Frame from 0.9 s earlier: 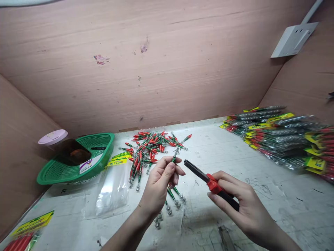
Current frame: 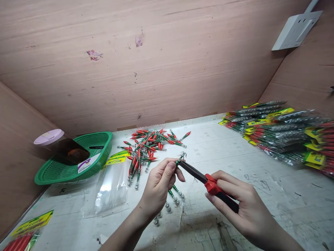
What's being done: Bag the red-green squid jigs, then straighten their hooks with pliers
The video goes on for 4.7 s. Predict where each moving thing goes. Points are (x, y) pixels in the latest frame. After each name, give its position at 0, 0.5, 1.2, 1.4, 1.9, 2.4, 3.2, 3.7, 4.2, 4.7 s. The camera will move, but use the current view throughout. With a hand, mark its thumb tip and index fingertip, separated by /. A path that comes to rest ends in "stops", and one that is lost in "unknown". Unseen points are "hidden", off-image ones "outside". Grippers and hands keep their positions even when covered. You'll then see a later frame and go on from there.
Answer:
red and black pliers: (211, 185) (211, 186) (209, 187) (209, 188) (210, 188) (210, 191) (229, 162) (229, 162) (215, 174) (213, 182)
red-green squid jig: (176, 142) (176, 142) (176, 142) (176, 142) (176, 142) (176, 142) (176, 142) (177, 142) (178, 156) (174, 164)
left hand: (176, 162)/(183, 164) (176, 169)/(184, 161) (176, 170)/(183, 162) (175, 170)/(182, 163) (175, 171)/(182, 166) (175, 172)/(179, 164) (178, 179)/(182, 181) (185, 144)/(183, 140) (179, 156)/(182, 151) (178, 167)/(181, 160)
right hand: (210, 193)/(213, 203) (210, 194)/(213, 206) (208, 195)/(212, 207) (208, 196)/(212, 207) (209, 198)/(215, 209) (206, 198)/(214, 212) (224, 166)/(224, 171) (222, 166)/(222, 171) (212, 181)/(215, 190) (210, 188)/(211, 195)

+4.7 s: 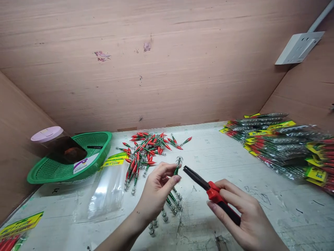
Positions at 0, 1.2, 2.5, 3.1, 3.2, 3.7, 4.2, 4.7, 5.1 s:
red and black pliers: (214, 193) (227, 177) (228, 175) (232, 172) (232, 172) (232, 173) (233, 176) (243, 170) (240, 172)
red-green squid jig: (176, 172) (182, 179) hidden hidden hidden hidden hidden hidden hidden
red-green squid jig: (186, 141) (188, 145) (180, 183) (180, 183) (180, 183) (180, 183) (180, 183) hidden hidden
red-green squid jig: hidden hidden hidden (175, 139) (179, 140) (200, 142) (213, 151) (186, 179) (186, 180)
red-green squid jig: hidden hidden (183, 146) (183, 146) (183, 146) (183, 146) (183, 146) (183, 146) (192, 144)
left hand: (179, 174)/(182, 166) (188, 150)/(181, 149) (174, 167)/(181, 167) (178, 139)/(177, 136) (181, 140)/(180, 137) (194, 148)/(195, 149) (205, 164)/(198, 160) (185, 173)/(185, 173) (195, 145)/(194, 145)
right hand: (211, 199)/(212, 206) (221, 184)/(220, 190) (221, 184)/(223, 185) (226, 177)/(226, 183) (226, 177)/(227, 184) (227, 176)/(226, 184) (227, 182)/(226, 186) (236, 175)/(234, 181) (233, 176)/(232, 182)

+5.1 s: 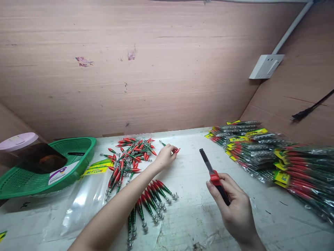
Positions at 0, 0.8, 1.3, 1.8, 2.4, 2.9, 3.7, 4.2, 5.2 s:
red and black pliers: (215, 178) (204, 192) (204, 198) (213, 189) (220, 183) (218, 185) (196, 197) (197, 197) (199, 200)
red-green squid jig: (174, 151) (164, 165) (167, 162) (175, 170) (175, 170) (175, 170) hidden hidden hidden
red-green squid jig: (164, 145) (164, 145) (164, 145) (165, 146) (179, 160) (176, 164) (165, 171) (165, 173) (166, 176)
left hand: (180, 151)/(179, 151) (169, 169)/(165, 162) (166, 161)/(172, 163) (174, 155)/(175, 152) (178, 158)/(174, 155) (178, 168)/(169, 163) (168, 176)/(171, 164) (167, 178)/(172, 165) (165, 181)/(173, 170)
right hand: (209, 184)/(208, 189) (199, 200)/(200, 206) (200, 204)/(203, 214) (207, 196)/(208, 204) (215, 189)/(213, 196) (212, 191)/(210, 199) (193, 205)/(196, 215) stops

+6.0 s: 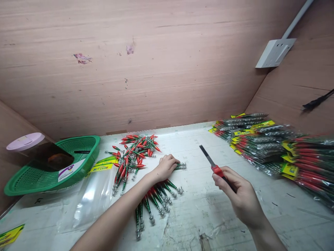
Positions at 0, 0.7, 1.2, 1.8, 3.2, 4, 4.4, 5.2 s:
red-green squid jig: (176, 167) (177, 179) (172, 180) (181, 182) hidden (170, 186) stops
red-green squid jig: hidden hidden hidden hidden hidden (109, 176) (110, 176) (89, 190)
red-green squid jig: hidden hidden hidden hidden hidden (115, 175) (115, 175) (90, 192)
left hand: (176, 164)/(180, 165) (149, 203)/(159, 188) (153, 210)/(163, 191) (144, 202)/(141, 190) (136, 177)/(134, 167) (112, 171)/(113, 172) (114, 171)/(109, 173) (85, 182)/(103, 176)
right hand: (214, 176)/(214, 184) (189, 175)/(192, 168) (171, 180)/(173, 181) (174, 173)/(178, 173) (159, 186)/(158, 174) (115, 176)/(118, 174) (119, 172)/(122, 171) (117, 185)/(123, 176)

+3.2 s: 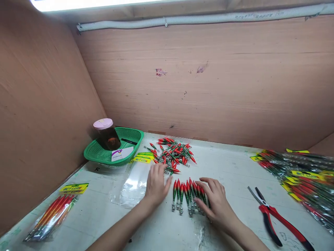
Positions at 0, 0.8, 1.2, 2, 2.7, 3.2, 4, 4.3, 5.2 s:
red and black pliers: (267, 208) (267, 208) (267, 208) (267, 208) (267, 208) (267, 208) outside outside outside
red-green squid jig: hidden (152, 169) (154, 169) (154, 178) (168, 192) (180, 192) (180, 200) (183, 215) (184, 221)
red-green squid jig: hidden (157, 170) (161, 170) (173, 181) (212, 193) (221, 204) stops
left hand: (172, 179)/(169, 168) (157, 166)/(154, 167) (159, 166)/(152, 167) (156, 171)/(161, 170) (167, 183)/(169, 181) (179, 197)/(179, 192) (183, 207)/(190, 207) (186, 222)/(193, 211) (185, 227)/(194, 217)
right hand: (194, 196)/(192, 183) (152, 170)/(154, 169) (158, 168)/(159, 168) (178, 183)/(176, 175) (206, 185)/(210, 188) (228, 196)/(232, 196) outside outside outside

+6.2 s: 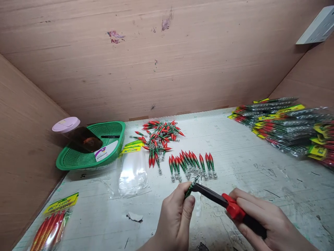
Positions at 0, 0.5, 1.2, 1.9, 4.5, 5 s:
red-green squid jig: (189, 190) (184, 185) (187, 188) (187, 188) (218, 164) (218, 164)
pair of red-green squid jigs: (151, 158) (151, 158) (151, 158) (151, 158) (152, 151) (171, 164)
left hand: (193, 194)/(199, 189) (183, 184)/(190, 195) (184, 188)/(190, 208) (185, 187)/(190, 208) (156, 147)/(155, 151) (176, 169)/(176, 166)
right hand: (235, 217)/(236, 226) (232, 214)/(233, 224) (232, 218)/(232, 227) (229, 218)/(232, 229) unknown

